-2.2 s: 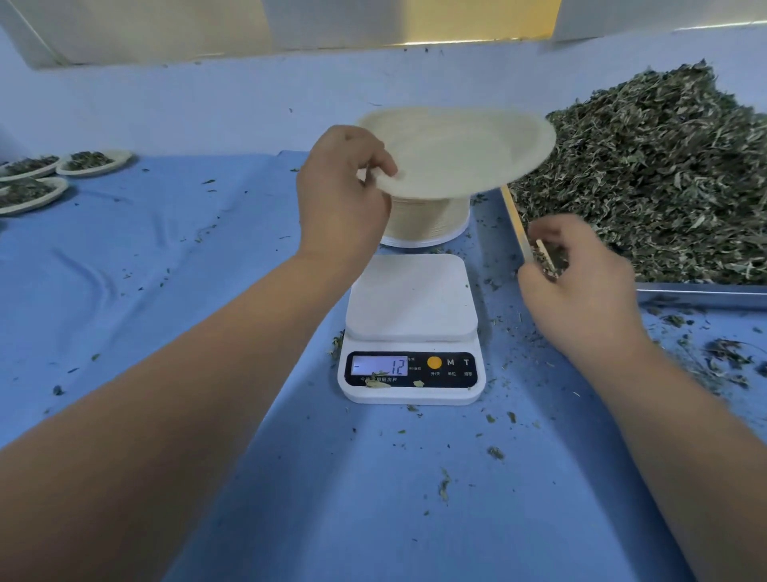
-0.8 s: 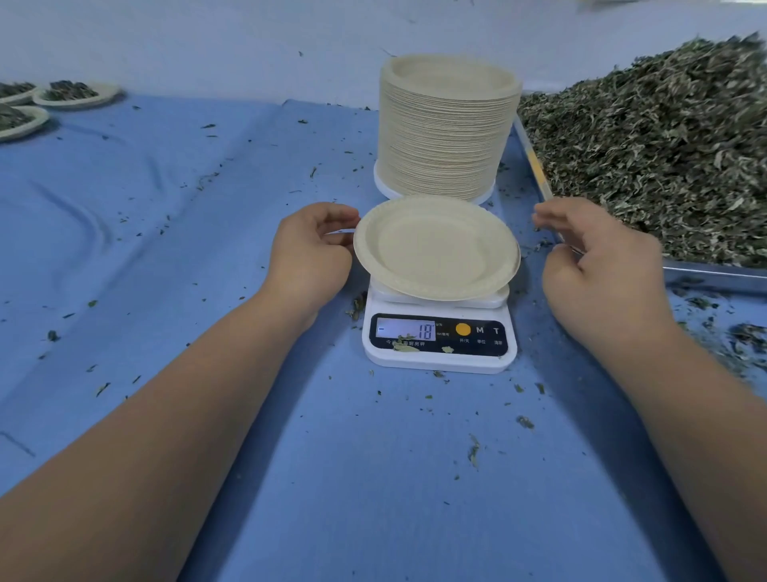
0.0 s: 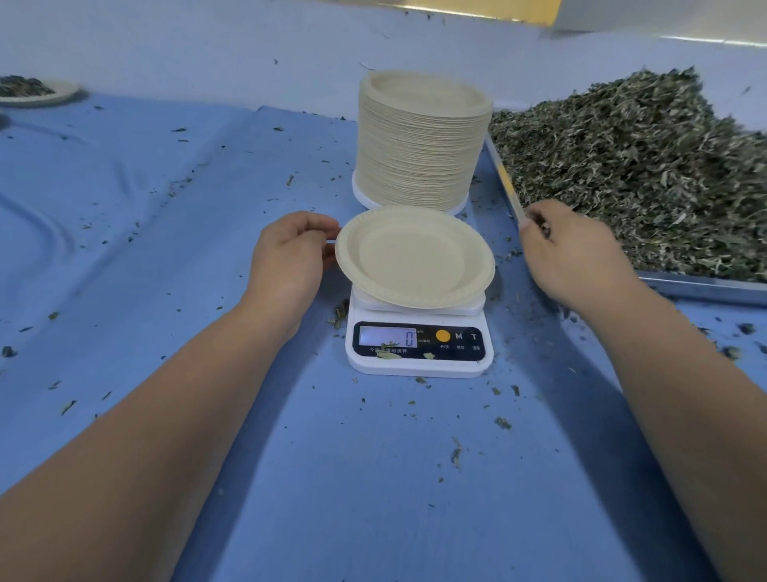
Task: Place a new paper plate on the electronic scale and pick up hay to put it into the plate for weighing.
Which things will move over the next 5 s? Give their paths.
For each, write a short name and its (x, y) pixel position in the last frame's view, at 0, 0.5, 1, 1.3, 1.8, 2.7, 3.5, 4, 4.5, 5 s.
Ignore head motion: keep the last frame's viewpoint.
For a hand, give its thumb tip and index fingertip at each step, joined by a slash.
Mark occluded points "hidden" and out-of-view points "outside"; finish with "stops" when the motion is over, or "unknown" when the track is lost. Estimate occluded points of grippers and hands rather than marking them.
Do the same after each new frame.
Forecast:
handful of dried hay: hidden hidden hidden hidden hidden (586, 170) (402, 255) (417, 255) stops
right hand: (524, 219)/(529, 212) (502, 206)/(526, 225) (538, 224)/(548, 217) (542, 207)/(540, 220) (538, 224)/(532, 216) (569, 169)/(570, 170) (391, 251)/(384, 234) (512, 203)/(508, 197) (518, 235)/(550, 269) (527, 228)/(540, 236)

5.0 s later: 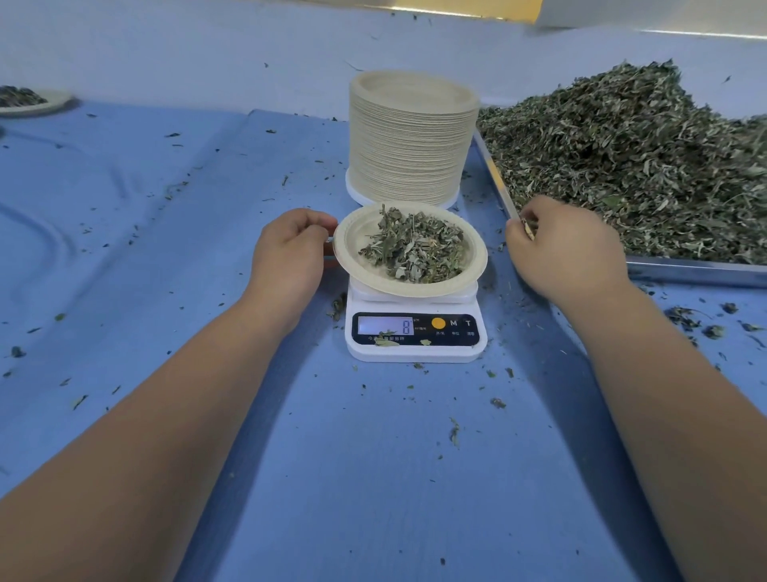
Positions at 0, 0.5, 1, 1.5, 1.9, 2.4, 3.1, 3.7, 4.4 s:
beige paper plate: (410, 248) (410, 248) (410, 248) (410, 248) (410, 248) (410, 248) (410, 248) (385, 237) (116, 194)
handful of dried hay: (415, 245) (415, 245) (415, 245) (415, 245) (415, 245) (415, 245) (415, 245) (386, 236) (109, 189)
pinch of dried hay: hidden hidden (417, 221) (430, 198) (456, 184) (571, 207) hidden hidden hidden
left hand: (311, 239)/(336, 230) (311, 237)/(334, 229) (313, 239)/(337, 231) (316, 240)/(341, 233) (317, 241)/(340, 233) (317, 240)/(339, 230) (313, 233)/(336, 226) (305, 230)/(332, 220) (37, 222)/(28, 208)
right hand: (516, 219)/(528, 226) (417, 222)/(416, 196) (417, 215)/(404, 204) (434, 197)/(426, 182) (463, 175)/(459, 158) (562, 210)/(557, 185) (523, 202)/(508, 205) (456, 223)/(451, 227) (183, 206)/(174, 202)

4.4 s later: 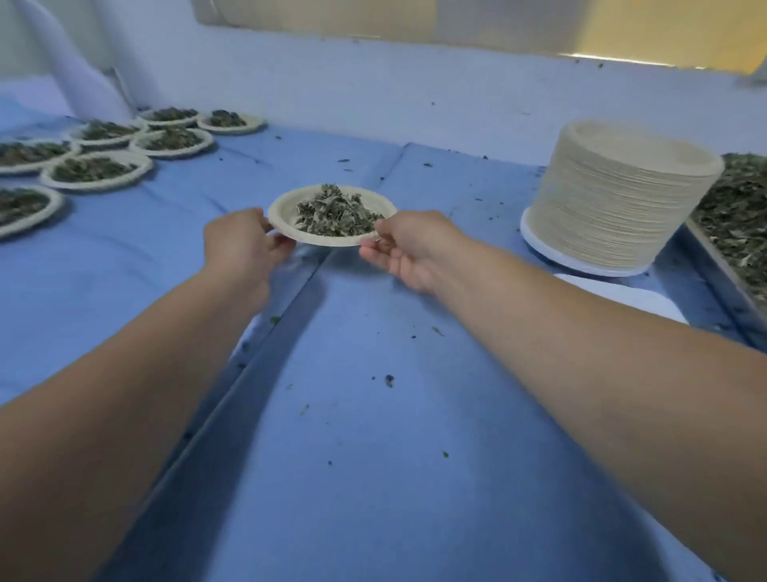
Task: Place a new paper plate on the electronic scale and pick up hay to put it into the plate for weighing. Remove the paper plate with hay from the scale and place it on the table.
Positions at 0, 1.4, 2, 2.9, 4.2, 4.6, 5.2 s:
beige paper plate: (333, 216) (255, 140) (261, 140) (285, 130) stops
handful of dried hay: (336, 212) (255, 137) (262, 137) (285, 126) stops
left hand: (266, 232)/(268, 220) (217, 177)/(220, 166) (206, 173)/(217, 162) (199, 163)/(209, 152) (270, 199)/(284, 195) (279, 220)/(290, 218) (414, 231)/(430, 215)
right hand: (379, 232)/(375, 229) (279, 143)/(282, 141) (236, 164)/(249, 158) (263, 151)/(278, 149) (295, 185)/(306, 170) (305, 217)/(314, 202) (437, 227)/(430, 186)

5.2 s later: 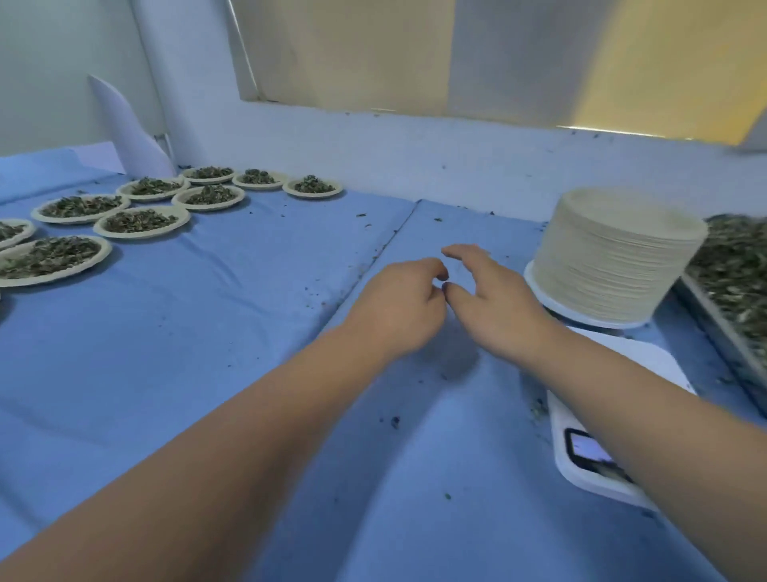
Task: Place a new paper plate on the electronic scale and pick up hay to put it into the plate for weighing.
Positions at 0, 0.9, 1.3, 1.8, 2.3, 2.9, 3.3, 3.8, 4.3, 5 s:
beige paper plate: (633, 214) (633, 214) (633, 214) (633, 214) (633, 214) (642, 210) (655, 211) (627, 337) (623, 353) (648, 374)
left hand: (428, 284)/(443, 270) (639, 228)/(629, 243) (632, 225)/(627, 233) (628, 222)/(637, 221) (646, 221)/(632, 233) (630, 226)/(687, 206) (607, 218)/(629, 213) (555, 332)/(584, 316) (539, 340)/(554, 308) (523, 343)/(536, 312)
right hand: (449, 281)/(443, 244) (758, 373)/outside (764, 377)/outside (760, 372)/outside (763, 374)/outside (757, 373)/outside (760, 374)/outside (726, 353)/(753, 303) (724, 375)/(705, 341) outside/(743, 333)

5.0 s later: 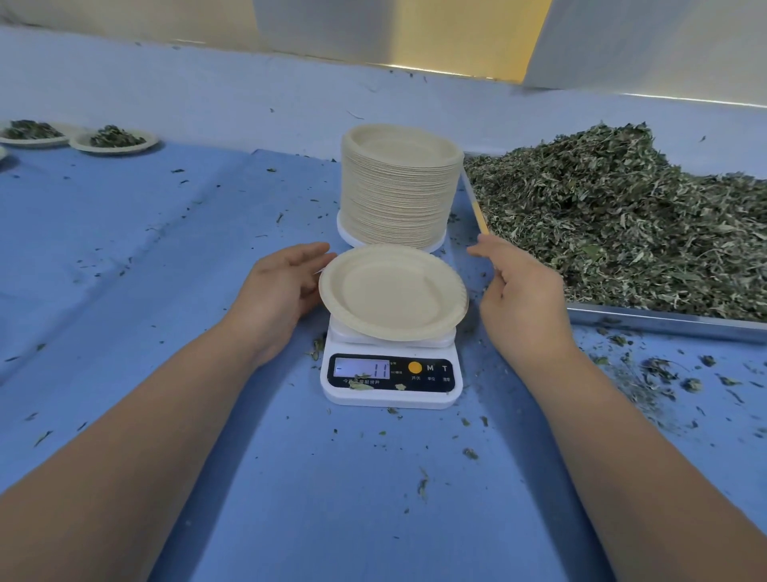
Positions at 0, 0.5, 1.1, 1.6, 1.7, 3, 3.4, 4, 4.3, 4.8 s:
left hand: (311, 283)/(323, 251) (307, 253)/(326, 250) (320, 261)/(329, 245) (438, 369)/(443, 379) (440, 373)/(439, 385) (307, 272)/(340, 248) (298, 268)/(318, 251) (298, 261)/(318, 248) stops
right hand: (505, 280)/(476, 244) (492, 273)/(515, 295) (487, 281)/(513, 292) (497, 297)/(519, 305) (499, 297)/(521, 306) (490, 292)/(513, 276) (483, 287)/(514, 302) (491, 280)/(520, 304) (487, 286)/(516, 297) (485, 282)/(520, 296)

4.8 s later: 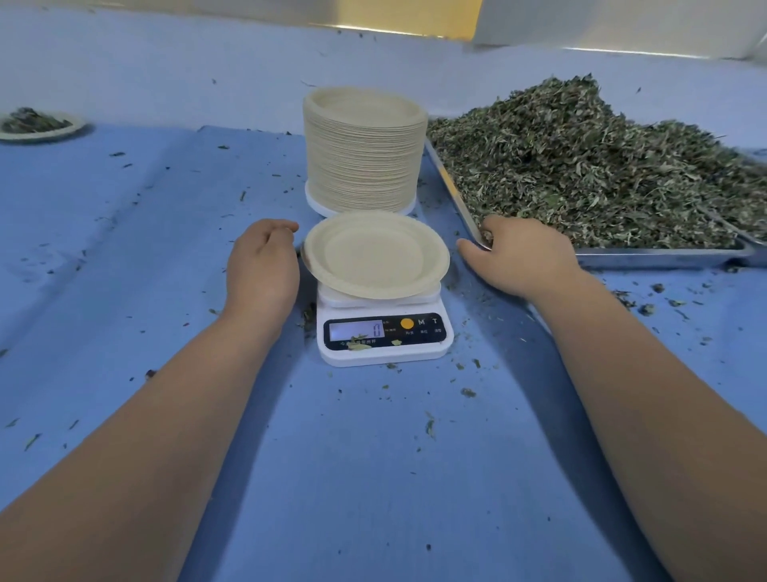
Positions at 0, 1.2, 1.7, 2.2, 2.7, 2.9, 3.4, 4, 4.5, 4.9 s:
handful of dried hay: hidden hidden (505, 200) (379, 202) (378, 254) stops
left hand: (276, 235)/(296, 222) (277, 240)/(300, 229) (279, 239)/(301, 226) (280, 241)/(302, 230) (288, 234)/(305, 229) (293, 231)/(310, 231) (290, 239)/(308, 229) (289, 237)/(306, 229) (284, 240)/(302, 226) (279, 240)/(302, 228)
right hand: (461, 238)/(494, 248) (465, 215)/(499, 242) (492, 185)/(513, 215) (364, 173)/(390, 207) (412, 184)/(422, 213) (470, 199)/(480, 218) (470, 209)/(463, 194) (484, 228)/(477, 237) (473, 211)/(494, 238) (479, 201)/(514, 238)

